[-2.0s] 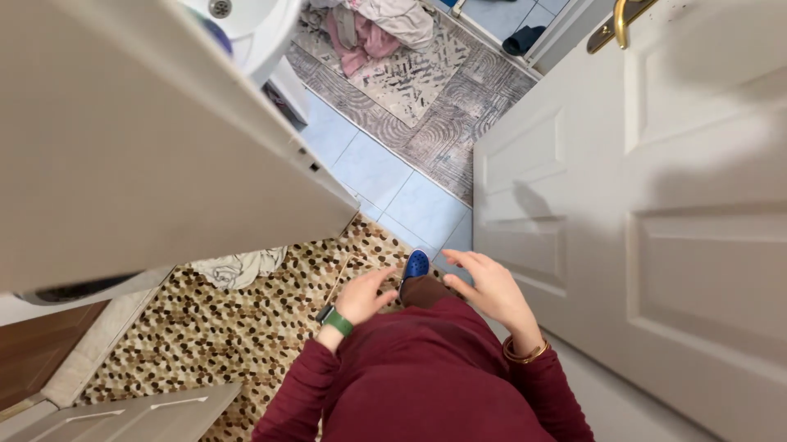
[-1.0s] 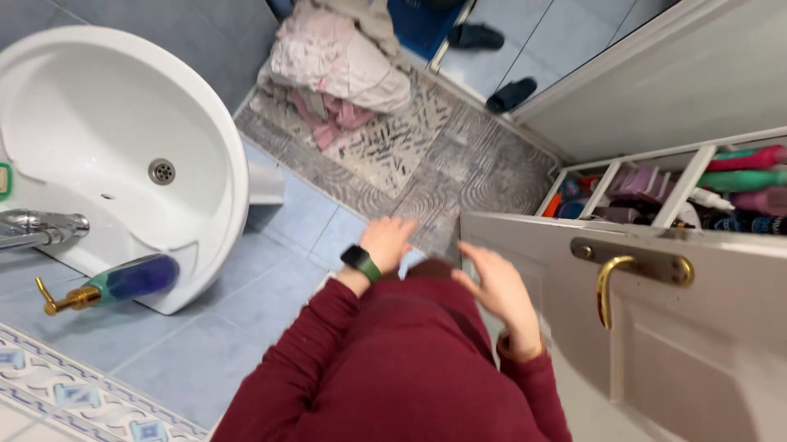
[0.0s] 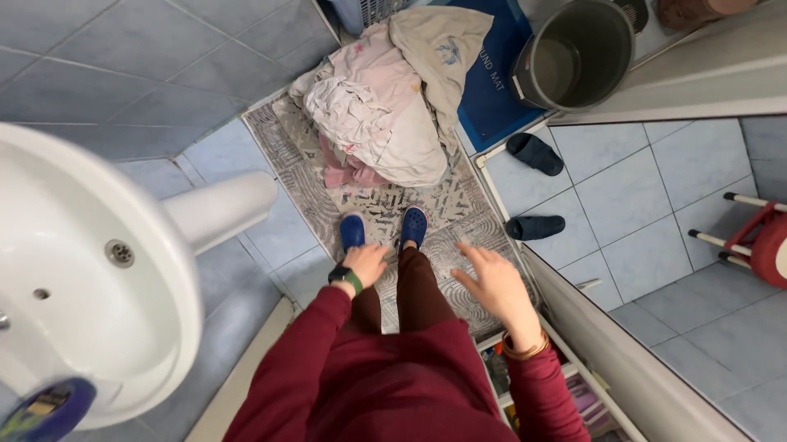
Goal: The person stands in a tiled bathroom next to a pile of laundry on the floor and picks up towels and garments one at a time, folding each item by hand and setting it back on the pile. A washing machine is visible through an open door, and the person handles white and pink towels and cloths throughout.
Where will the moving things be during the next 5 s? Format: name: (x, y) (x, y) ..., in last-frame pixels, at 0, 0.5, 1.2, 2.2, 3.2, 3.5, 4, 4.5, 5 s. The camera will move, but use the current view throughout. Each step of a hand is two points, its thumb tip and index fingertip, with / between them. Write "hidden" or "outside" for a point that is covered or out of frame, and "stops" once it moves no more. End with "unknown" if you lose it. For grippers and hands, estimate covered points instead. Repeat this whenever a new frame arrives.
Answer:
thin white garment: (344, 113) (344, 113) (400, 123) (521, 240) (618, 329) (524, 317) (454, 287) (550, 240) (447, 278)
left hand: (386, 262)/(386, 248) (393, 148)/(391, 140) (369, 149)/(384, 141) (500, 353)/(502, 275) (466, 254)/(475, 224) (563, 416)/(582, 396) outside (288, 333)/(284, 328) (325, 286)/(323, 286)
right hand: (453, 273)/(458, 243) (456, 250)/(462, 228) (462, 248)/(469, 223) (687, 340)/(659, 326) outside outside/(669, 431) (464, 411)/(472, 362) outside (588, 373)/(594, 372)

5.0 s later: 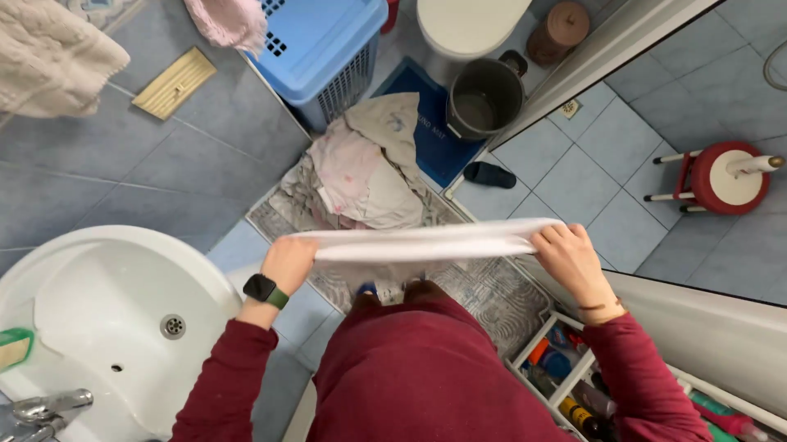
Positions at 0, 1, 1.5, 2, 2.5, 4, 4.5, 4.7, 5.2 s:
thin white garment: (418, 244) (343, 283) (329, 337) outside outside outside outside outside outside
left hand: (312, 258)/(311, 260) (260, 299)/(257, 277) (252, 293)/(246, 283) (290, 311)/(288, 289) (367, 420)/(370, 415) outside outside outside outside
right hand: (534, 252)/(536, 248) (460, 290)/(465, 279) (462, 301)/(459, 294) outside outside outside outside outside outside

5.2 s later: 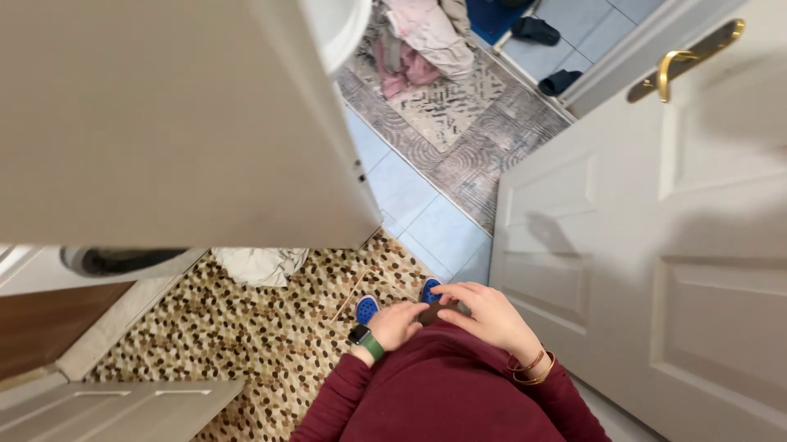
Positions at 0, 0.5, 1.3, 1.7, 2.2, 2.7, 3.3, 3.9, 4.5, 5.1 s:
pale pink cloth with colorful print: (408, 15) (408, 15) (408, 15) (408, 15) (408, 15) (408, 15) outside outside outside outside
left hand: (417, 325)/(422, 304) (453, 260)/(458, 241) (469, 34)/(474, 21) (450, 8)/(450, 0) (443, 6)/(443, 5) (407, 19)/(399, 22) outside outside outside outside
right hand: (444, 314)/(435, 291) (546, 244)/(545, 224) outside outside outside outside outside outside outside outside

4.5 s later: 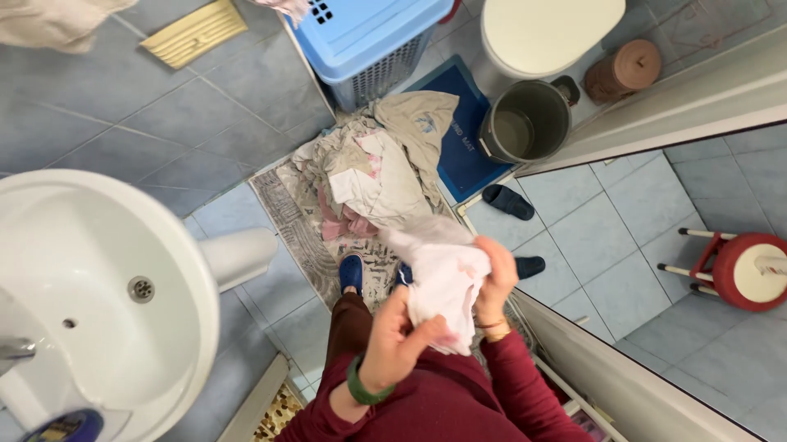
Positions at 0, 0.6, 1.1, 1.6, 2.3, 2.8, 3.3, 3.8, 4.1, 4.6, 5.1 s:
pale pink cloth with colorful print: (443, 280) (407, 320) (381, 424) outside outside outside outside outside outside outside outside
left hand: (437, 318)/(432, 301) (304, 366)/(317, 351) outside outside outside outside outside outside outside outside outside
right hand: (473, 257)/(479, 241) (492, 359)/(509, 368) outside outside outside outside outside outside outside outside outside

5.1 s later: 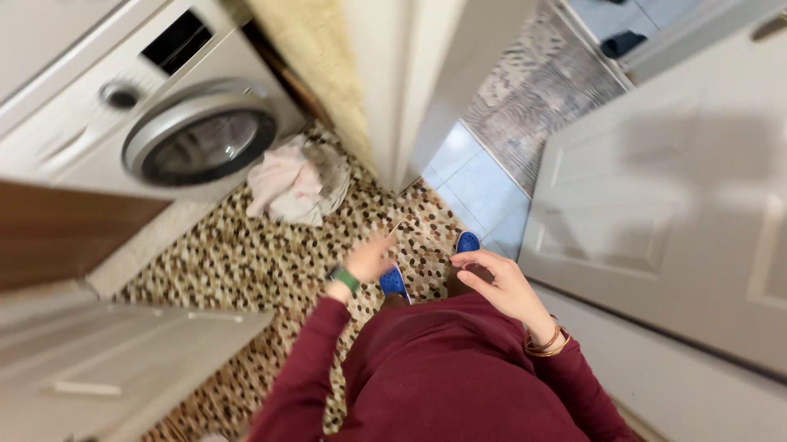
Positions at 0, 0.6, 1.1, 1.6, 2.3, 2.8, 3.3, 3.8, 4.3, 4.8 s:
white towel with pink trim: (495, 0) (495, 0) (495, 0) (495, 0) (495, 0) (495, 0) (495, 0) outside outside outside
left hand: (394, 260)/(397, 239) (496, 217)/(497, 199) (696, 113)/(712, 98) outside outside outside outside outside outside outside
right hand: (461, 275)/(455, 261) (612, 199)/(604, 185) (681, 133)/(678, 123) outside outside outside outside outside outside outside

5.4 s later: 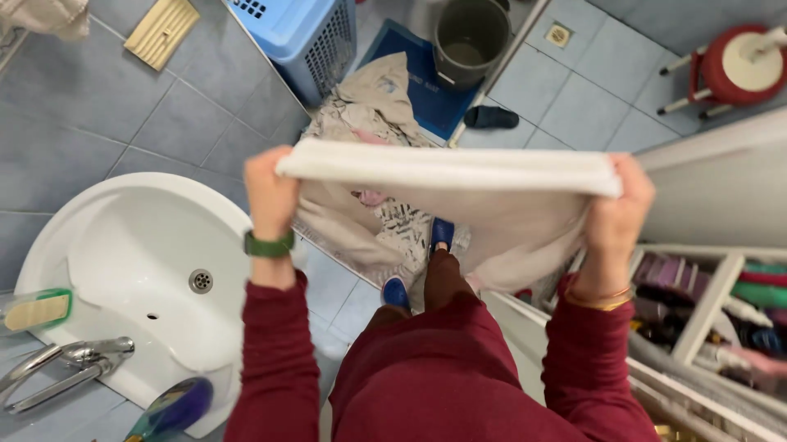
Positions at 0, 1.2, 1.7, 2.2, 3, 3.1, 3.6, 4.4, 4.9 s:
white towel with pink trim: (449, 184) (506, 319) (531, 410) outside outside outside outside outside outside
left hand: (297, 162)/(304, 161) outside outside outside outside outside outside outside outside

